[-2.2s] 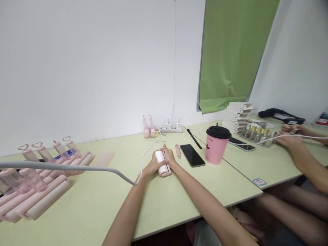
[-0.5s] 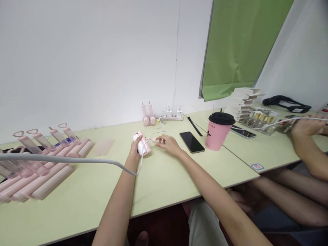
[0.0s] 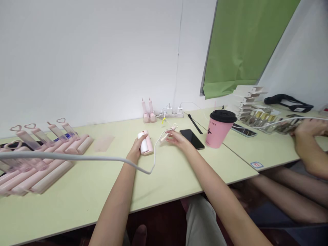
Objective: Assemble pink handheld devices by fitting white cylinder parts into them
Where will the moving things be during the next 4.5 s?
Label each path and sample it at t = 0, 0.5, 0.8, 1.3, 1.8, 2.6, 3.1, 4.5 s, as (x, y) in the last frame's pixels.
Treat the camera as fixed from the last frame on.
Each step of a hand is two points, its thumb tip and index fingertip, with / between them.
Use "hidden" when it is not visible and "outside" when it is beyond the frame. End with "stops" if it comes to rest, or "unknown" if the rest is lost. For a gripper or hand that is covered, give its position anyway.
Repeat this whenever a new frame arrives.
pink lint roller head with white cylinder: (146, 143) (139, 143) (137, 143) (140, 142) (144, 144) stops
clear pink handle with heart loop: (168, 134) (156, 144) (156, 143) (154, 141) (156, 144) (158, 144) (159, 147) (157, 143)
left hand: (148, 135)/(147, 136) (141, 135)/(139, 136) (139, 135)/(136, 136) (143, 134)/(141, 135) (150, 136)/(146, 134) (153, 137)/(150, 134) (154, 139)/(152, 137) (152, 134)/(150, 136)
right hand: (167, 131)/(166, 133) (163, 136)/(162, 137) (161, 143)/(162, 139) (157, 141)/(155, 139) (156, 147)/(161, 144) (157, 147)/(167, 149) (156, 149)/(166, 152) (159, 143)/(161, 143)

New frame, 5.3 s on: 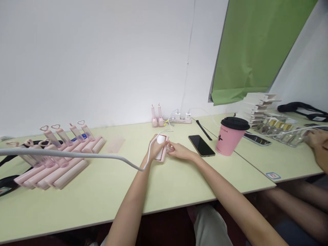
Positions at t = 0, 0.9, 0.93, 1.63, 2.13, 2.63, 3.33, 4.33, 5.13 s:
pink lint roller head with white cylinder: (161, 148) (156, 150) (156, 150) (176, 154) (150, 136) (183, 167) (140, 141) (144, 136) (143, 133)
clear pink handle with heart loop: (170, 148) (166, 150) (166, 149) (186, 155) (159, 131) (194, 166) (150, 145) (154, 139) (153, 137)
translucent pink roller cover: (115, 145) (118, 142) (120, 141) (141, 139) (123, 139) (126, 139) (125, 139) (134, 138) (137, 139)
left hand: (168, 140)/(164, 140) (120, 145)/(111, 142) (123, 144)/(114, 142) (140, 143)/(134, 137) (126, 141)/(117, 142) (128, 142)/(119, 142) (128, 135)/(124, 138) (134, 135)/(135, 135) (134, 134)/(139, 137)
right hand: (170, 153)/(171, 152) (164, 153)/(167, 149) (164, 153)/(167, 149) (180, 159)/(183, 155) (163, 136)/(160, 134) (194, 170)/(195, 165) (147, 145)/(149, 141) (153, 140)/(152, 136) (154, 138)/(153, 133)

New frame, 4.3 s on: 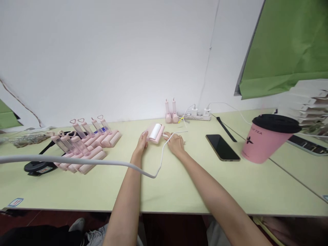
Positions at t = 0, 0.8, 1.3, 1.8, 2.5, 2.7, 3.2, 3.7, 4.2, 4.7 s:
translucent pink roller cover: (147, 134) (149, 135) (152, 134) (154, 132) (151, 136) (152, 136) (154, 134) (150, 133) stops
left hand: (147, 131)/(148, 131) (147, 131)/(152, 134) (153, 133)/(154, 135) (154, 137)/(152, 133) (152, 133)/(148, 127) (154, 133)/(148, 127) (155, 133)/(150, 128) (152, 132)/(147, 128) (154, 132)/(154, 133) (154, 133)/(154, 132)

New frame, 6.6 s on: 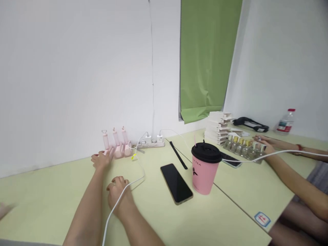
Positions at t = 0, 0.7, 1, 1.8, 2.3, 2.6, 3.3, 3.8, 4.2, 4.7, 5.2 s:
pink lint roller head with white cylinder: outside outside outside (52, 221) (97, 186) (91, 190) (97, 187) (87, 189) (86, 193) (88, 194) (88, 194)
clear pink handle with heart loop: hidden hidden hidden (85, 230) (110, 187) (101, 194) (108, 189) (101, 192) (99, 195) (101, 197) (102, 198)
translucent pink roller cover: outside outside outside (39, 228) (87, 191) (77, 195) (34, 207) (15, 238) stops
left hand: (109, 151)/(104, 152) (66, 181)/(58, 166) unknown
right hand: (112, 193)/(107, 190) (110, 188)/(106, 188) (115, 188)/(107, 186) (98, 196)/(96, 200) (112, 193)/(108, 185) (104, 197)/(102, 186) (112, 193)/(111, 182) (104, 196)/(102, 183) (103, 198)/(103, 186) (104, 200)/(111, 190) (105, 200)/(113, 194)

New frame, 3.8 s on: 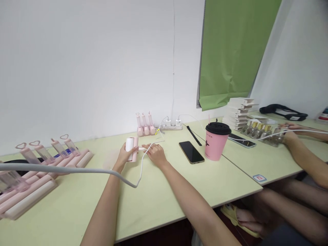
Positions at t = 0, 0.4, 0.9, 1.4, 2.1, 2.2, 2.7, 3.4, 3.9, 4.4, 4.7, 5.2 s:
left hand: (136, 145)/(133, 144) (138, 149)/(133, 146) (138, 150)/(133, 147) (138, 151)/(134, 149) (141, 147)/(135, 145) (141, 147)/(135, 145) (141, 148)/(136, 145) stops
right hand: (144, 152)/(142, 145) (144, 154)/(142, 148) (144, 156)/(146, 152) (144, 156)/(148, 154) (149, 151)/(151, 152) stops

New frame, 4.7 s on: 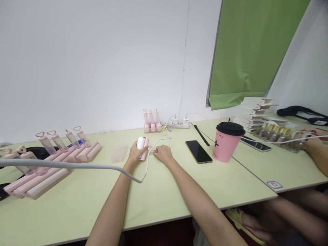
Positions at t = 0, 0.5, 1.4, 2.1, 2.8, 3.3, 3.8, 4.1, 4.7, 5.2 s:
pink lint roller head with white cylinder: (142, 147) (143, 147) (140, 145) (129, 141) (138, 145) (138, 144) (139, 144) (139, 144) (140, 144) (142, 144)
clear pink handle with heart loop: (152, 150) (151, 150) (151, 147) (156, 142) (152, 147) (151, 148) (150, 150) (150, 151) stops
left hand: (147, 146)/(142, 143) (147, 146)/(142, 143) (146, 145)/(142, 142) (135, 138)/(131, 137) (142, 145)/(135, 141) (142, 146)/(135, 141) (143, 146)/(136, 141) (143, 146)/(136, 141) (144, 146)/(137, 140) (145, 147)/(140, 142)

